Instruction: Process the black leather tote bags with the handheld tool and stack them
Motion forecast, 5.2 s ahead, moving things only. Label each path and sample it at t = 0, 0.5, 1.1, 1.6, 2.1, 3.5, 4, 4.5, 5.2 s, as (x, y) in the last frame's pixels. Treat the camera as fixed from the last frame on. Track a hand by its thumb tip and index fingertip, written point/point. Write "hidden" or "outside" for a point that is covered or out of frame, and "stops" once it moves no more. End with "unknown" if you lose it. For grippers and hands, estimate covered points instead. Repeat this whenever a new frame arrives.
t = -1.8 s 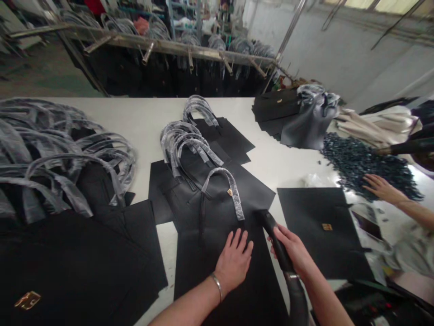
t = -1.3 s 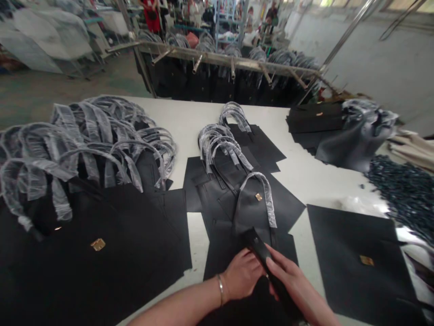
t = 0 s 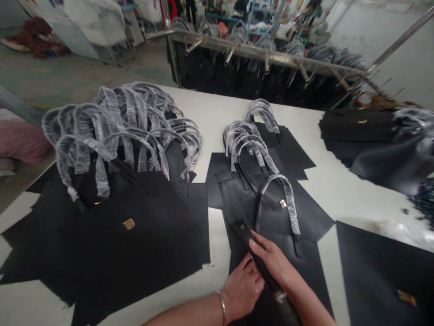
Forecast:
black handheld heat tool: (258, 256) (253, 252) (268, 252) (264, 262) (273, 258) hidden (310, 299) (281, 268) (301, 247)
black leather tote panel with wrapped handle: (281, 285) (280, 279) (268, 279) (274, 282) (272, 283) (272, 261) (237, 278) (228, 268) (239, 266)
left hand: (264, 289)/(271, 276) (264, 288)/(270, 274) (241, 251)/(244, 234) (238, 234)/(239, 232) (245, 236)/(243, 232) (349, 264)/(337, 251) (259, 270)/(268, 259) (261, 273)/(266, 263) (263, 275)/(265, 262)
right hand: (250, 242)/(247, 233) (247, 241)/(244, 231) (263, 243)/(263, 231) (262, 257)/(259, 244) (269, 252)/(266, 239) unknown

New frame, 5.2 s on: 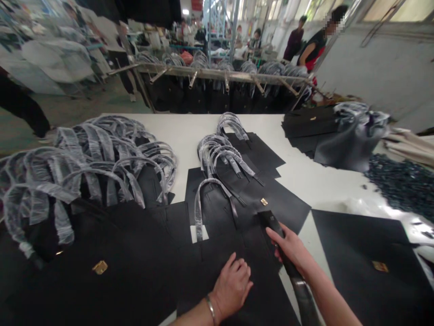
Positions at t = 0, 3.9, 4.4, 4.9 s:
black leather tote panel with wrapped handle: (231, 281) (199, 217) stops
black leather tote panel with wrapped handle: (266, 206) (266, 206) (265, 232) (269, 260)
stack of black tote panels with wrapped handles: (214, 190) (214, 198) (215, 207) (226, 221)
left hand: (253, 284)/(253, 269) (236, 193)/(232, 183) (231, 202)/(232, 193) (235, 235)/(242, 225)

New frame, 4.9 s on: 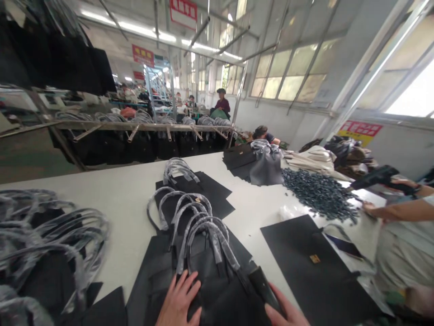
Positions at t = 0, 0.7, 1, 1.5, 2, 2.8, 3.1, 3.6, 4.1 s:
black handheld heat tool: hidden (283, 276) (280, 275) (278, 300) (271, 298) outside outside outside outside
black leather tote panel with wrapped handle: (234, 312) outside outside outside outside outside outside outside outside
left hand: (196, 300)/(202, 279) (239, 318)/(241, 292) (240, 318)/(241, 293) (242, 318)/(241, 292) (241, 317)/(241, 292) outside outside outside outside

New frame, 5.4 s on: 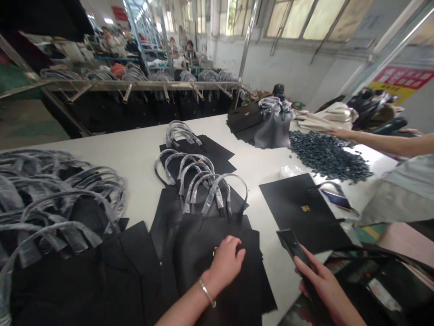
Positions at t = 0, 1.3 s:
black handheld heat tool: (302, 265) (248, 246)
black leather tote panel with wrapped handle: (217, 267) (211, 278)
left hand: (243, 251)/(244, 247) (238, 272)/(239, 256)
right hand: (294, 257)/(296, 246) (237, 241)/(236, 229)

